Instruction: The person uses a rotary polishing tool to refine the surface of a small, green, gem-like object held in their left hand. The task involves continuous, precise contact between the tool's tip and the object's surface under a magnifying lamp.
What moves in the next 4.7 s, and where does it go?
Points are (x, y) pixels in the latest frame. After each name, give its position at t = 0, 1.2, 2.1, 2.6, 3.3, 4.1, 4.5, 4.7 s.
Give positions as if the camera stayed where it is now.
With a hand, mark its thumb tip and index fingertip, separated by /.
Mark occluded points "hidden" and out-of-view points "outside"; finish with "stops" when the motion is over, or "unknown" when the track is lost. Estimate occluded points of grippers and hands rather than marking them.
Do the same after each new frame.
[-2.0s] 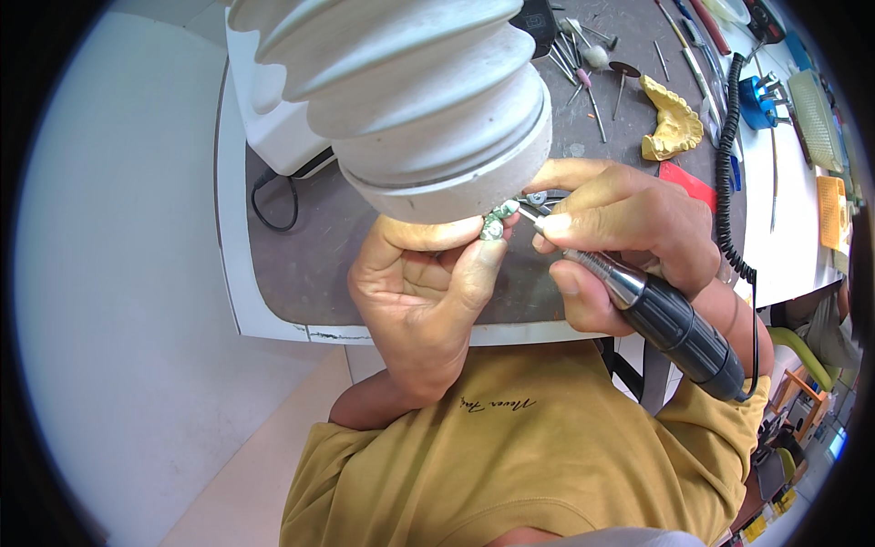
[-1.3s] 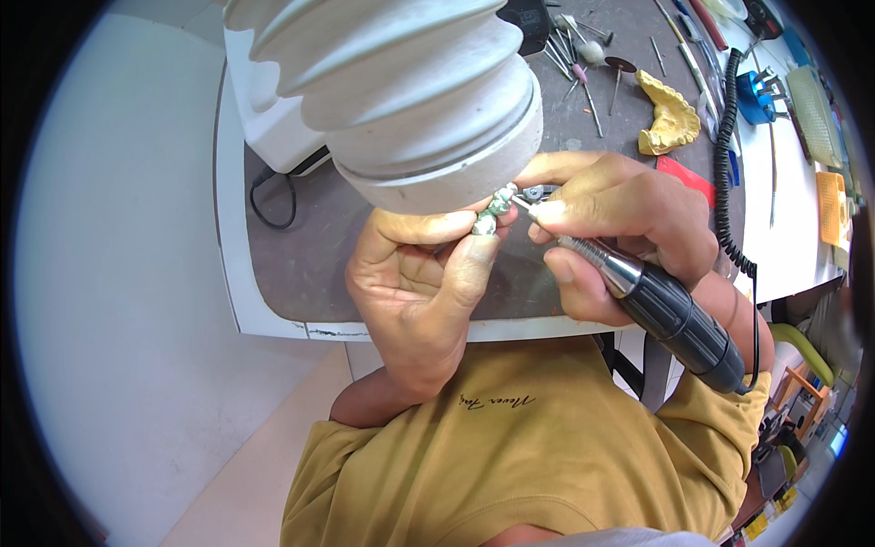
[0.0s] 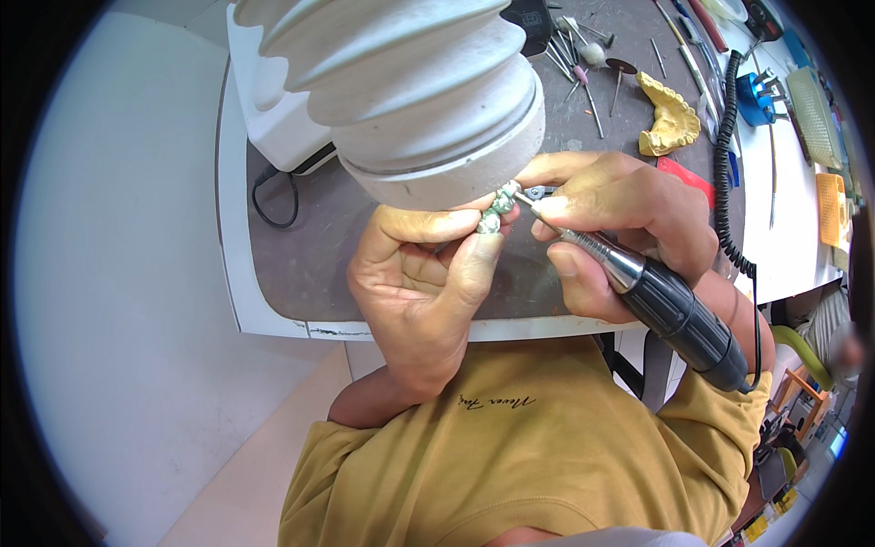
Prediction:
black and silver rotary handpiece: (645, 284) (646, 304) (660, 289) (648, 297) (646, 304) (648, 289) stops
right hand: (553, 250)/(555, 213) (546, 262)/(548, 227) (573, 250)/(575, 208) (551, 263)/(556, 222) (552, 264)/(552, 226) (554, 256)/(554, 217) (555, 254)/(558, 220) (556, 259)/(555, 225)

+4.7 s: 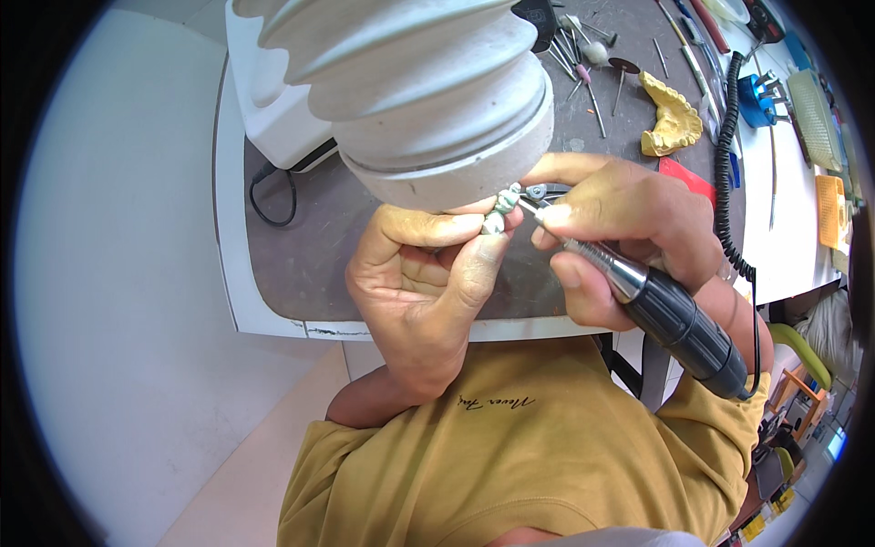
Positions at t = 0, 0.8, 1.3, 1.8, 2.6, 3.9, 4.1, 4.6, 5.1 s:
small green dental bridge: (503, 208) (514, 207) (522, 201) (516, 200) (512, 215) (511, 217) (510, 216) (510, 221) (512, 224)
black and silver rotary handpiece: (649, 293) (655, 247) (656, 254) (688, 295) (657, 301) stops
left hand: (491, 238)/(460, 228) (499, 250)/(476, 216) (502, 227)/(499, 188) (516, 225)/(498, 148) (515, 248)/(503, 210) (514, 246)/(509, 200) (512, 249)/(507, 200) (513, 252)/(506, 207) (512, 259)/(499, 222)
right hand: (557, 258)/(556, 224) (544, 210)/(563, 161) (553, 196)/(567, 157) (598, 239)/(598, 195) (558, 258)/(572, 223) (558, 257)/(572, 223) (556, 260)/(572, 224) (563, 261)/(573, 230) (555, 269)/(571, 233)

